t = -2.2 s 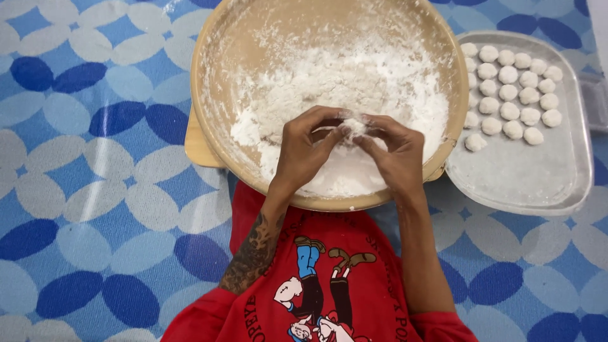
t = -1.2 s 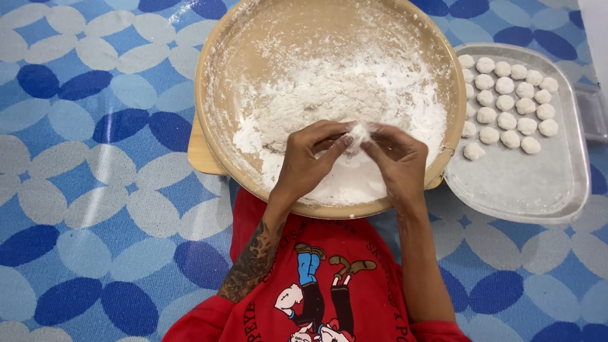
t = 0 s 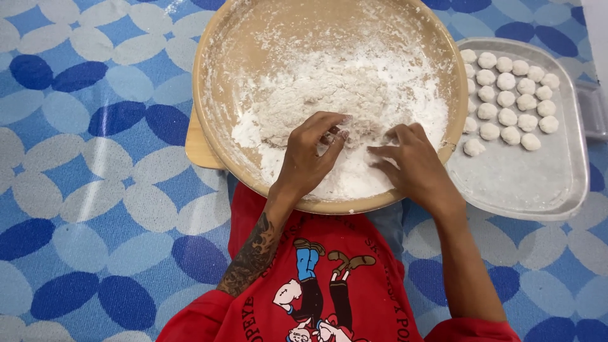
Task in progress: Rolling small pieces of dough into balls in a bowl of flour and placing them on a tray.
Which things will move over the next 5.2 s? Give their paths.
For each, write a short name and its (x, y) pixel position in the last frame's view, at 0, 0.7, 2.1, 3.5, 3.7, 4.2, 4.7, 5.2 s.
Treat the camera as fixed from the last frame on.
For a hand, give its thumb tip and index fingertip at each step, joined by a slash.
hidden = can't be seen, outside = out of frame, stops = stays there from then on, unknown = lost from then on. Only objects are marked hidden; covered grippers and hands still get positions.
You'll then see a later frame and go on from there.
left hand: (344, 133)/(348, 119) (345, 136)/(348, 123) (351, 140)/(347, 125) (349, 133)/(344, 117) (343, 129)/(340, 109) (347, 136)/(344, 123) (343, 133)/(339, 111) (343, 134)/(343, 121)
right hand: (379, 163)/(375, 153) (379, 157)/(376, 139) (360, 136)/(367, 129) (353, 131)/(363, 119) (352, 130)/(360, 121) (351, 133)/(364, 121) (347, 138)/(357, 122) (356, 134)/(362, 125)

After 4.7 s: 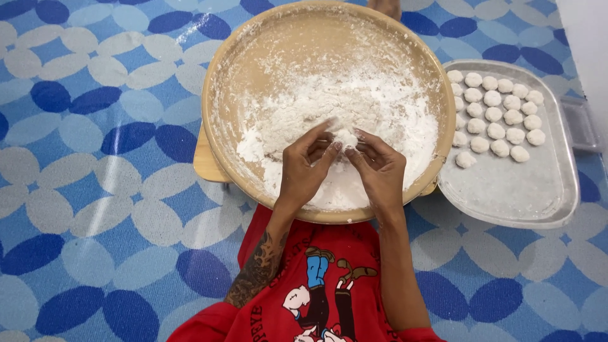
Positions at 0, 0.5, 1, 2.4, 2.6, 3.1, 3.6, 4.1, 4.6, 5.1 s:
small white dough ball: (345, 140) (346, 141) (348, 146) (351, 141) (346, 143) (349, 147) (349, 148) stops
left hand: (339, 145)/(335, 125) (339, 146)/(339, 135) (345, 150)/(342, 133) (349, 154)/(345, 135) (342, 150)/(340, 135) (343, 157)/(339, 143) (340, 156)/(340, 143) (342, 155)/(342, 141) (341, 157)/(340, 143) (341, 155)/(339, 147)
right hand: (344, 150)/(352, 135) (352, 146)/(357, 138) (352, 149)/(355, 144) (356, 144)/(361, 133) (347, 157)/(352, 137) (354, 152)/(362, 142) (353, 153)/(360, 143) (354, 154)/(359, 146) (347, 161)/(355, 146) (352, 158)/(364, 140)

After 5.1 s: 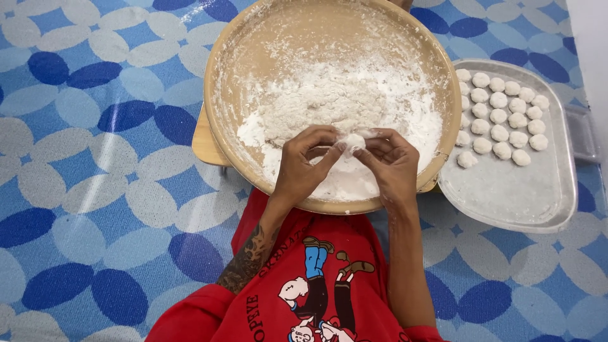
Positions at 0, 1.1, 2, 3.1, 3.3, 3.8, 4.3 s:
small white dough ball: (352, 143) (346, 143) (350, 142) (355, 122) (351, 123) (345, 122) (337, 114)
left hand: (343, 146)/(342, 137) (339, 148)/(341, 136) (343, 150)/(343, 136) (348, 131)/(346, 113) (346, 127)/(348, 113) (345, 130)/(341, 116) (338, 122)/(330, 104)
right hand: (353, 151)/(367, 134) (349, 152)/(358, 137) (353, 150)/(365, 137) (358, 127)/(369, 119) (353, 132)/(363, 121) (398, 144)/(404, 106) (394, 125)/(385, 102)

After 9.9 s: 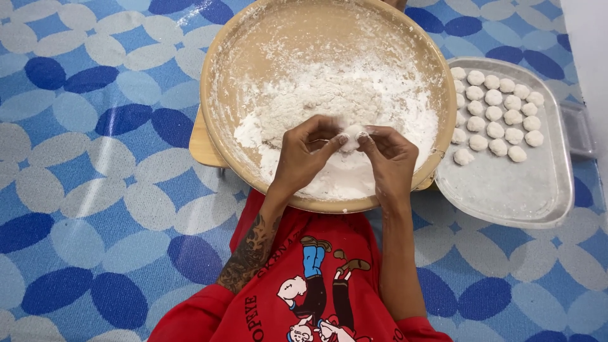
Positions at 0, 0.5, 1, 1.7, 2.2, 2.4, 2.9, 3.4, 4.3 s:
right hand: (358, 136)/(364, 129) (353, 140)/(359, 131) (347, 143)/(355, 129) (357, 137)/(366, 128) (350, 140)/(358, 130) (352, 140)/(362, 128) (360, 137)/(369, 126) (355, 138)/(362, 127) (349, 141)/(357, 129)

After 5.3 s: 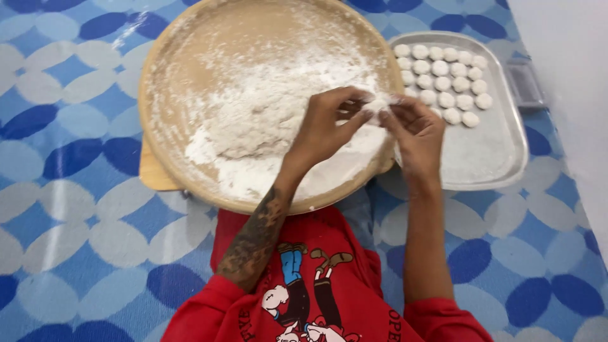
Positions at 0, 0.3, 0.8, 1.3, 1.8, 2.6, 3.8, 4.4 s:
small white dough ball: (379, 105) (448, 112) (449, 127) (451, 131) (436, 133) stops
left hand: (370, 113)/(370, 97) (436, 114)/(441, 95) (420, 122)/(430, 126) (426, 124)/(437, 123) (308, 106)/(312, 90) (230, 123)/(229, 109) (261, 135)/(240, 87) (257, 137)/(243, 81)
right hand: (380, 113)/(390, 100) (458, 112)/(468, 103) (452, 129)/(458, 120) (450, 135)/(454, 120) (360, 120)/(359, 100) (274, 101)/(268, 89) (285, 124)/(267, 71) (288, 125)/(277, 83)

